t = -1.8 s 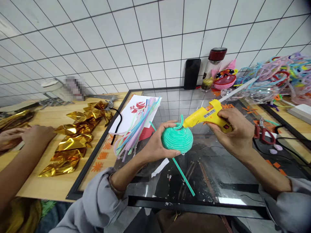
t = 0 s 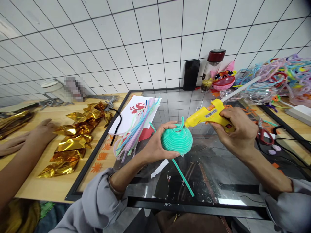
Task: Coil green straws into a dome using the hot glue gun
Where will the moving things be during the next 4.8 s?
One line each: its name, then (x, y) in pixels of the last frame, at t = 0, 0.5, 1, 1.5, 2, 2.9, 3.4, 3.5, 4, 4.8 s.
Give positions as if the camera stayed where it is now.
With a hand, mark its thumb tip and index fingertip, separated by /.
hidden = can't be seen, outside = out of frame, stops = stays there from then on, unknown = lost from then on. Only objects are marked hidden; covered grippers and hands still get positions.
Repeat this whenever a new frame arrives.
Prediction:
yellow hot glue gun: (210, 115) (210, 114) (209, 116) (213, 111) (207, 122) hidden hidden hidden (224, 128) (224, 128)
left hand: (181, 159)/(176, 128) (180, 159)/(175, 129) (181, 159)/(176, 129) (180, 159)/(175, 130) (176, 159)/(177, 131) (174, 159)/(179, 132) (173, 161)/(180, 134) (174, 161)/(180, 134) (179, 159)/(179, 133) (178, 155)/(178, 132)
right hand: (208, 122)/(215, 118) (212, 121)/(216, 117) (209, 122)/(213, 119) (210, 119)/(216, 115) (207, 126)/(212, 123) (182, 128)/(185, 131) (185, 132)/(185, 135) (185, 132)/(185, 135) (184, 132)/(186, 137) (183, 133)/(186, 137)

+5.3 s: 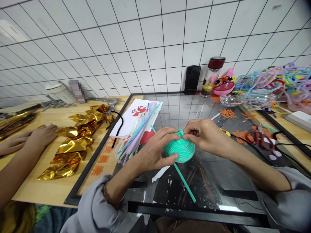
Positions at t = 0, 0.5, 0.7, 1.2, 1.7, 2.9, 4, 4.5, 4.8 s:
left hand: (177, 156)/(182, 141) (177, 157)/(181, 142) (177, 157)/(181, 142) (177, 157)/(181, 142) (178, 157)/(182, 143) (177, 157)/(184, 146) (177, 157)/(186, 145) (183, 161)/(184, 148) (181, 158)/(184, 145)

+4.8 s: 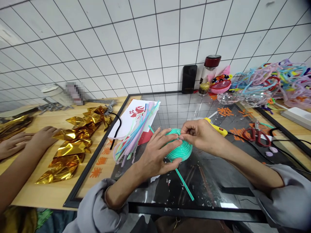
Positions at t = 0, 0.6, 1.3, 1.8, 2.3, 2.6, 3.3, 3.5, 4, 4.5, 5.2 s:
left hand: (178, 158)/(182, 144) (179, 157)/(183, 144) (173, 158)/(179, 143) (173, 158)/(180, 144) (173, 158)/(180, 145) (173, 159)/(181, 146) (172, 158)/(181, 145) (173, 158)/(181, 146) (173, 158)/(181, 145) (172, 158)/(179, 144) (174, 152)/(177, 137)
right hand: (182, 137)/(184, 140) (181, 136)/(184, 140) (184, 131)/(178, 129) (193, 141)/(184, 135) (193, 146)/(179, 143) (193, 147)/(179, 144) (192, 148)/(179, 144) (193, 146)/(181, 145) (188, 147)/(181, 131) (187, 150)/(174, 124) (184, 139)/(174, 122)

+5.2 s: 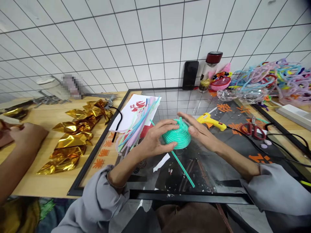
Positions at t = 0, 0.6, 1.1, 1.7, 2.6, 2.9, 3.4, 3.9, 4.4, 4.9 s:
right hand: (187, 131)/(176, 115) (183, 141)/(182, 116) (185, 138)/(181, 135) (185, 135)/(183, 139) (185, 135)/(184, 139) (184, 134)/(183, 137) (188, 142)/(182, 128) (188, 142)/(180, 131) (191, 134)/(185, 125) (190, 137)/(183, 128)

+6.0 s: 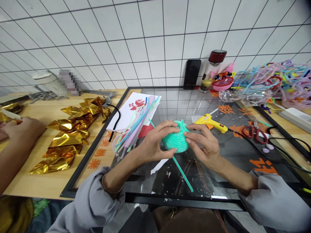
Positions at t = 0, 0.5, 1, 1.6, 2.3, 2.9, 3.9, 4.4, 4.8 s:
left hand: (174, 149)/(182, 132) (175, 149)/(182, 133) (175, 150)/(183, 135) (174, 151)/(183, 138) (173, 153)/(183, 138) (175, 149)/(181, 137) (176, 147)/(178, 137) stops
right hand: (189, 139)/(183, 136) (189, 139)/(183, 137) (190, 140)/(184, 135) (187, 140)/(182, 125) (182, 146)/(173, 129) (178, 149)/(175, 126) (175, 146)/(175, 125) (211, 112)/(209, 104) (204, 126)/(212, 125)

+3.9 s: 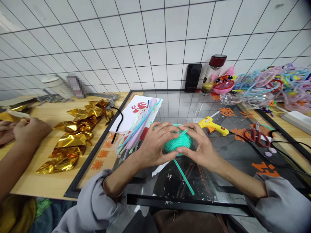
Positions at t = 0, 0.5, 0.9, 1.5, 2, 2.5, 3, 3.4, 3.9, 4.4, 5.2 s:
yellow hot glue gun: (210, 124) (210, 124) (207, 123) (213, 113) (212, 117) stops
left hand: (177, 149)/(179, 139) (176, 150)/(179, 136) (177, 151)/(178, 137) (178, 156)/(180, 140) (178, 154)/(180, 137) (177, 156)/(181, 139) stops
right hand: (176, 148)/(176, 127) (212, 115)/(210, 107) (205, 128)/(213, 127) (213, 121)/(219, 115) (210, 125)/(216, 118) (210, 126)/(217, 120) (211, 127)/(217, 123) (213, 127)/(220, 123) stops

